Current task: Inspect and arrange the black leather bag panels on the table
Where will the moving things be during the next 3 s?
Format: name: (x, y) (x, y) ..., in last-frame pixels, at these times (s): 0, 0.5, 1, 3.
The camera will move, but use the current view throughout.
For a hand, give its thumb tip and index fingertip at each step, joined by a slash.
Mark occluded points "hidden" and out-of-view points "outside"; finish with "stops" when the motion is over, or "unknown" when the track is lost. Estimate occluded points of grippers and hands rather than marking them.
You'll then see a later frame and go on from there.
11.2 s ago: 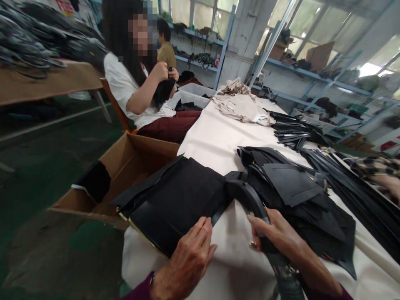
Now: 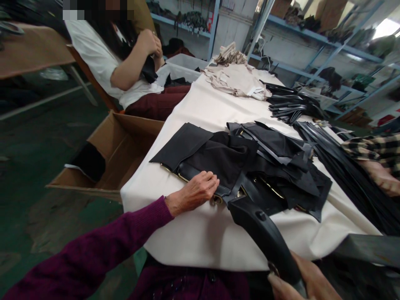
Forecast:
black leather bag panel with gold zipper: (209, 163) (216, 161) (217, 159) (205, 178)
left hand: (213, 187)/(220, 183) (189, 163)/(184, 159) (179, 159)/(169, 164) (196, 133)/(204, 128)

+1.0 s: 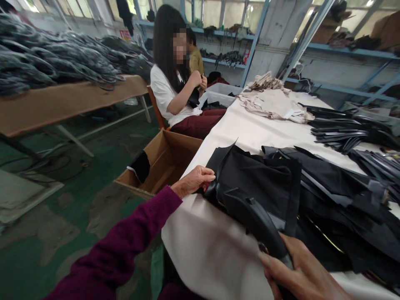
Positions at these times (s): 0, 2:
black leather bag panel with gold zipper: (256, 185) (250, 207)
left hand: (218, 179)/(208, 182) (246, 162)/(252, 157)

